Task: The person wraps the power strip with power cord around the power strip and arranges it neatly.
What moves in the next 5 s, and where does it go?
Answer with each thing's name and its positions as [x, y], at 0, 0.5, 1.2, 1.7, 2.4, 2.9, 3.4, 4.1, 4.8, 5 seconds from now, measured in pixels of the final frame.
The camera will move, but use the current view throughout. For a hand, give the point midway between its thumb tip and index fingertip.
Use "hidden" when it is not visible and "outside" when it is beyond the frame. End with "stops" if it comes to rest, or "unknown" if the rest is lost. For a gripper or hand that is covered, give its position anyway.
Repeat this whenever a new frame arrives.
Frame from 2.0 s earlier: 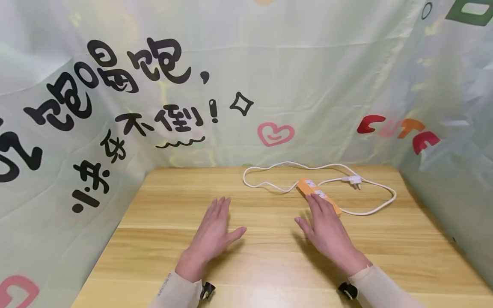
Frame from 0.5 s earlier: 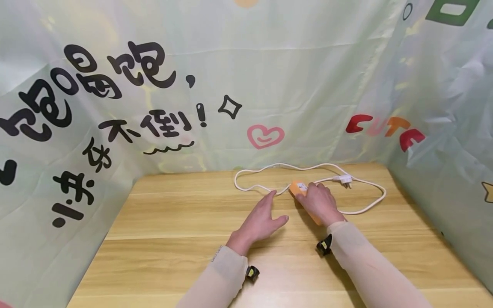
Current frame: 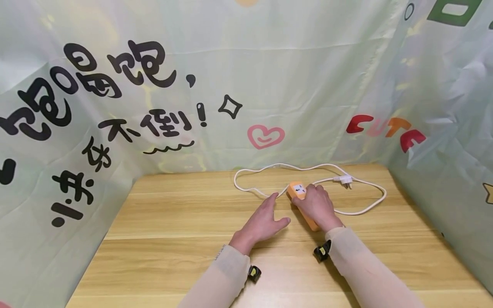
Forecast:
orange power strip with white cord: [305, 204] [301, 203] [286, 207] [277, 218] [275, 205] [279, 204] [262, 235] [261, 221] [273, 218] [275, 238]
left hand: [287, 205] [285, 200] [263, 189] [244, 197] [229, 194] [221, 204] [226, 212] [260, 224] [252, 246] [247, 249]
right hand: [307, 197] [302, 196] [285, 197] [270, 214] [275, 200] [280, 198] [257, 235] [261, 218] [274, 217] [274, 241]

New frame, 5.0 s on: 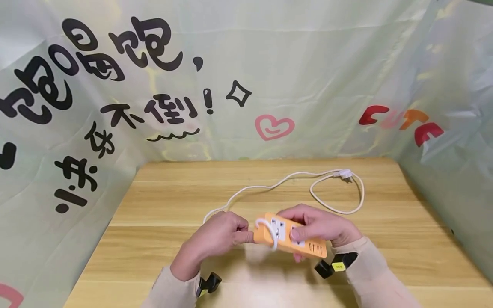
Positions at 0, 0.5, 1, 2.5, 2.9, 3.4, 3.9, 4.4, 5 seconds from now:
orange power strip with white cord: [289, 236] [276, 255] [270, 221] [284, 197] [289, 193] [286, 200] [286, 215] [284, 217] [279, 235]
left hand: [255, 243] [252, 229] [255, 217] [253, 212] [247, 211] [250, 224] [243, 228] [244, 225] [246, 221]
right hand: [284, 236] [266, 257] [267, 219] [285, 194] [291, 189] [289, 199] [287, 215] [285, 218] [279, 238]

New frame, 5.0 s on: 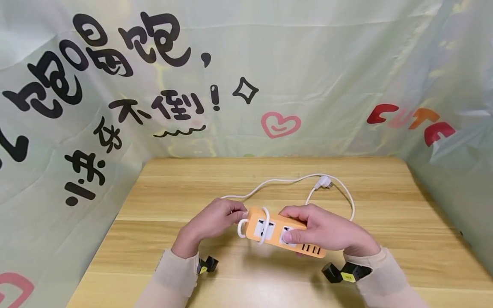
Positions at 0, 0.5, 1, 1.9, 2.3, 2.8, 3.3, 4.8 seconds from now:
orange power strip with white cord: [284, 233] [277, 249] [269, 223] [266, 205] [274, 193] [278, 197] [283, 196] [289, 196]
left hand: [251, 219] [251, 217] [255, 210] [254, 201] [264, 210] [260, 203] [259, 203] [261, 218]
right hand: [285, 235] [274, 253] [274, 230] [273, 215] [282, 201] [287, 202] [290, 201] [295, 198]

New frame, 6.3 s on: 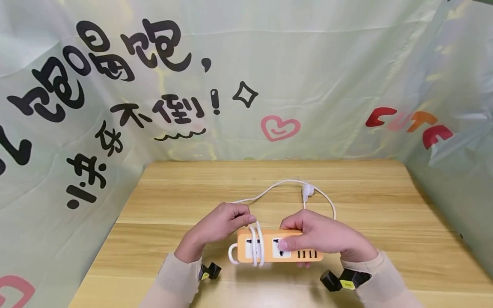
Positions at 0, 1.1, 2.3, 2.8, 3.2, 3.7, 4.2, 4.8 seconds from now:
orange power strip with white cord: [279, 246] [272, 225] [268, 201] [269, 201] [274, 196] [276, 198] [279, 196] [286, 192]
left hand: [254, 224] [258, 216] [260, 209] [261, 217] [266, 211] [263, 214] [261, 210] [258, 215]
right hand: [288, 250] [278, 231] [277, 211] [279, 208] [283, 200] [283, 201] [286, 198] [293, 194]

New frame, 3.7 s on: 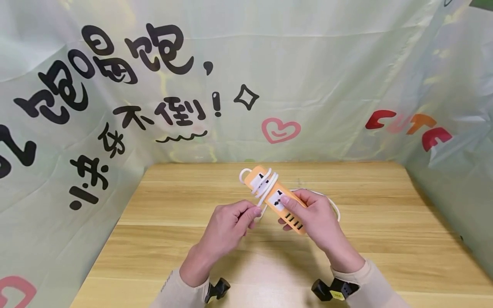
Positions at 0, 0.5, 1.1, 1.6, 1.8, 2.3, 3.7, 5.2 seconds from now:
orange power strip with white cord: [277, 198] [280, 197] [286, 193] [289, 191] [292, 189] [281, 217] [270, 230] [272, 201]
left hand: [264, 215] [262, 211] [259, 216] [249, 214] [254, 217] [255, 223] [260, 219] [265, 215]
right hand: [284, 201] [287, 199] [294, 195] [296, 193] [299, 193] [289, 221] [278, 233] [283, 204]

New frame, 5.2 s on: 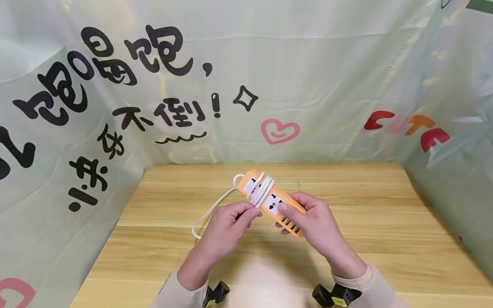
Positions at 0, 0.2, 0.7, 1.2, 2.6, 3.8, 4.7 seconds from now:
orange power strip with white cord: [272, 202] [273, 202] [280, 197] [280, 196] [287, 193] [270, 260] [269, 215]
left hand: [265, 215] [265, 214] [265, 208] [258, 214] [259, 217] [257, 229] [266, 216]
right hand: [282, 205] [282, 205] [290, 199] [286, 203] [295, 199] [280, 263] [277, 219]

